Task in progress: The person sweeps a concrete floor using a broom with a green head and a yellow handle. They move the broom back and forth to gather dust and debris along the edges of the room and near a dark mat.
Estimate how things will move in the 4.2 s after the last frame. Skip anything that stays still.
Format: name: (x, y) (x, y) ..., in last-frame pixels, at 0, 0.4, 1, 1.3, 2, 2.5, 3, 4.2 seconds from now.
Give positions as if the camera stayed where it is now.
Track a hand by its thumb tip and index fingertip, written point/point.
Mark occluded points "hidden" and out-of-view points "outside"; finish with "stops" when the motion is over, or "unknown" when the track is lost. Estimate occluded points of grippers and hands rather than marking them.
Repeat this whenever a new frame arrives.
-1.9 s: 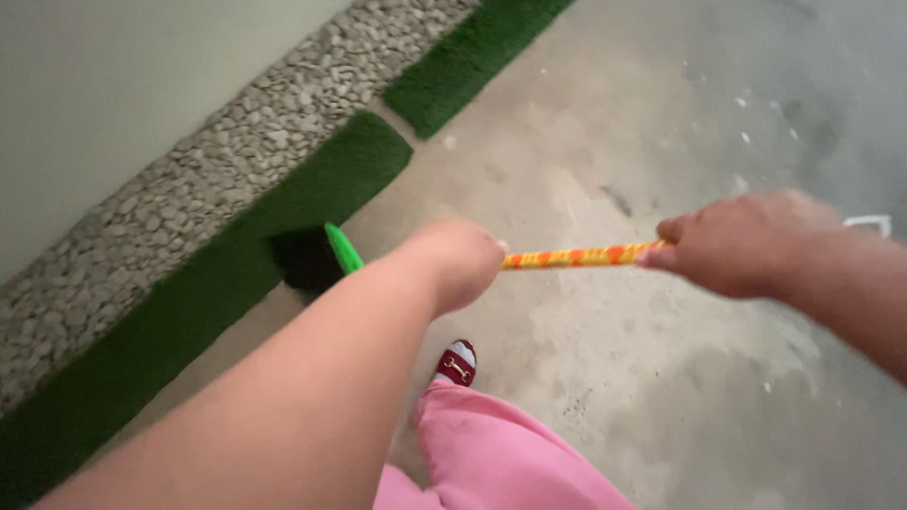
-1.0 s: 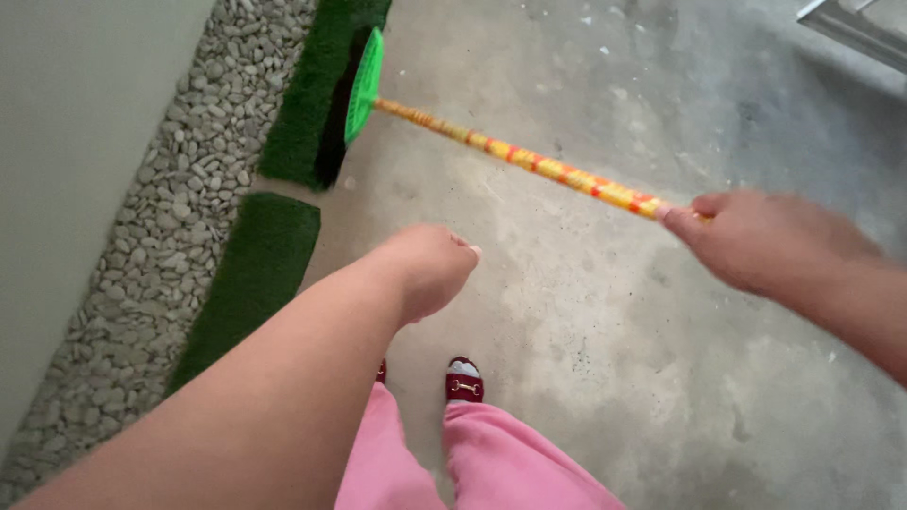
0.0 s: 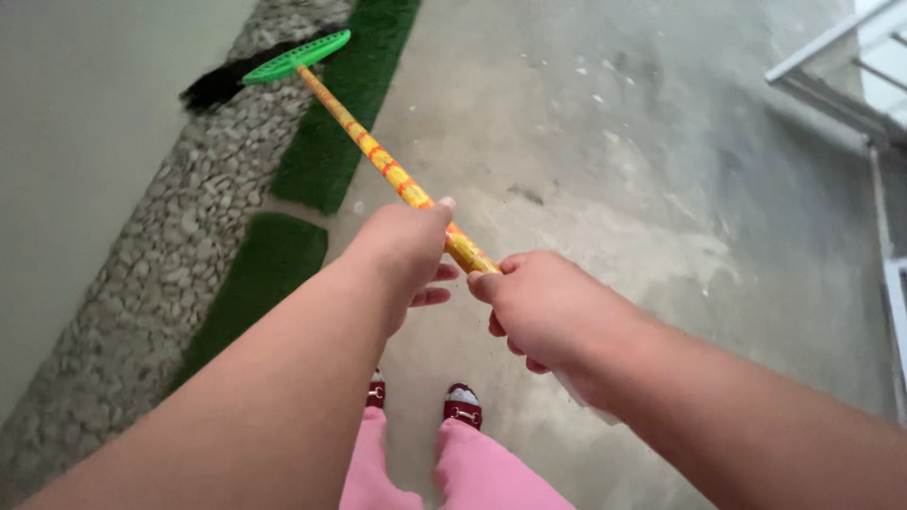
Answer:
green-headed broom with yellow handle: (366, 143) (322, 202) (299, 104) (261, 76) (295, 73) (324, 219) (378, 321) (545, 349)
left hand: (448, 204)/(452, 231) (437, 242)/(443, 264) (419, 186)/(446, 219) (358, 173)/(390, 206) (308, 182)/(320, 224) (410, 291)/(409, 309) (477, 376)/(483, 355) (524, 357)/(517, 346)
right hand: (472, 283)/(481, 315) (459, 303)/(466, 327) (423, 211)/(436, 241) (377, 196)/(383, 225) (378, 192)/(385, 209) (439, 322)/(454, 358) (500, 393)/(526, 413) (683, 395)/(696, 413)

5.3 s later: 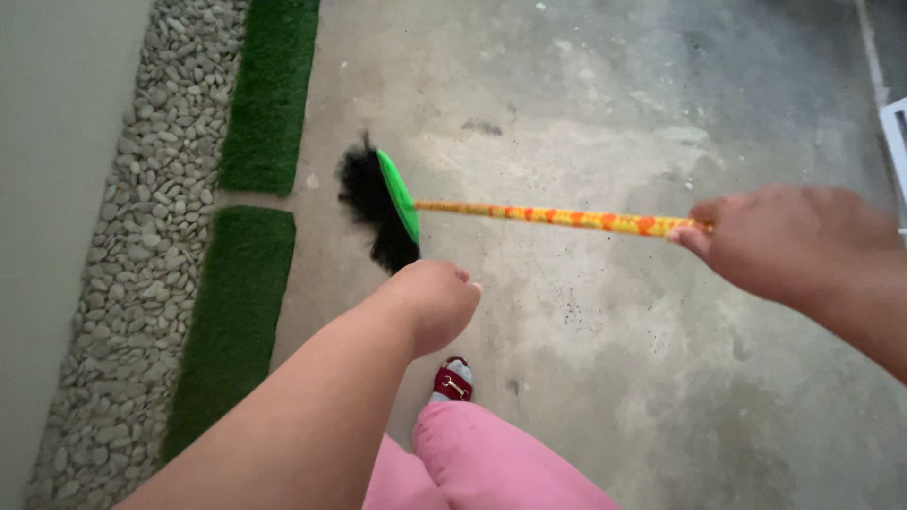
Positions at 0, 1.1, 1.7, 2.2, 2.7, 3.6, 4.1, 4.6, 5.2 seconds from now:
green-headed broom with yellow handle: (524, 214) (360, 153) outside outside (322, 509) (472, 441) (352, 454) (435, 302) outside
left hand: (469, 292)/(461, 285) (410, 261)/(409, 282) outside outside outside (425, 484)/(385, 489) (383, 455)/(347, 450) (420, 384)/(396, 402) outside/(428, 509)
right hand: (687, 238)/(707, 232) (348, 357)/(349, 356) outside outside (263, 479)/(245, 485) (320, 465)/(284, 469) (296, 430)/(296, 440) (354, 384)/(345, 417) outside

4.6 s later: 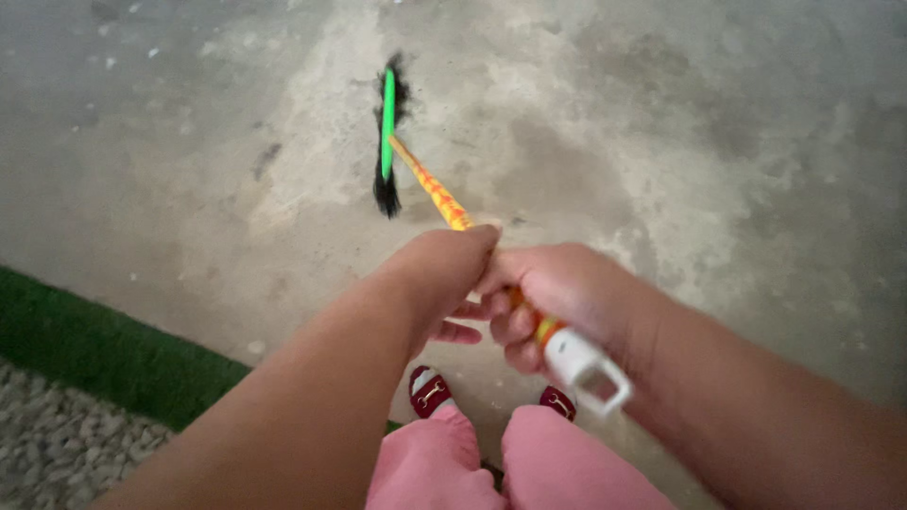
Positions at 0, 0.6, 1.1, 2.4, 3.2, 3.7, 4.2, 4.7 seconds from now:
green-headed broom with yellow handle: (432, 188) (696, 184) (576, 118) (653, 25) outside outside outside outside
left hand: (495, 227)/(502, 264) (613, 237)/(592, 270) (576, 119)/(581, 168) (659, 41)/(644, 89) outside outside outside outside
right hand: (478, 274)/(502, 288) (694, 224)/(709, 228) (534, 162)/(543, 172) (617, 91)/(622, 88) outside (694, 13)/(704, 9) outside outside

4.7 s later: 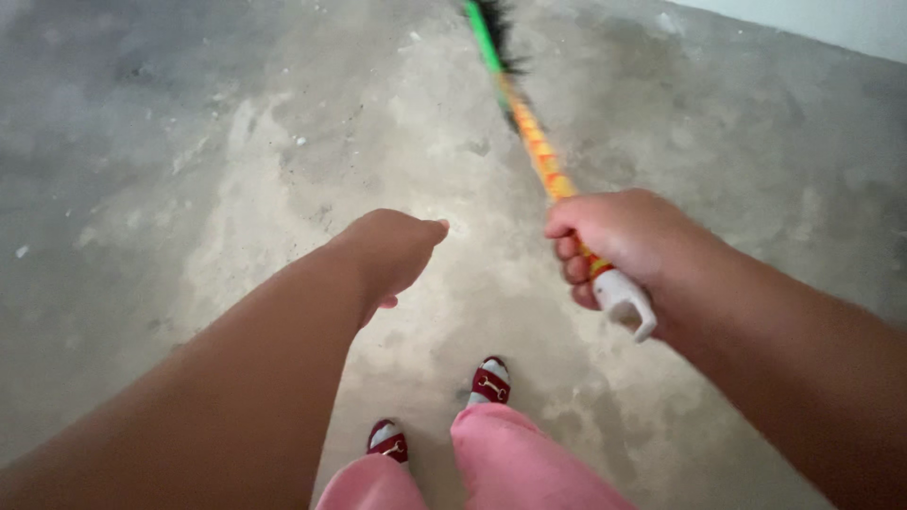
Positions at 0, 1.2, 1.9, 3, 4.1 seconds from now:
green-headed broom with yellow handle: (533, 135) (525, 98) (723, 234) outside outside
left hand: (442, 227)/(422, 250) (474, 201)/(447, 234) (507, 169)/(484, 186) (456, 49)/(431, 95) (496, 2)/(508, 19)
right hand: (551, 227)/(564, 231) (590, 142)/(566, 150) (729, 266)/(746, 273) (573, 3)/(566, 14) outside

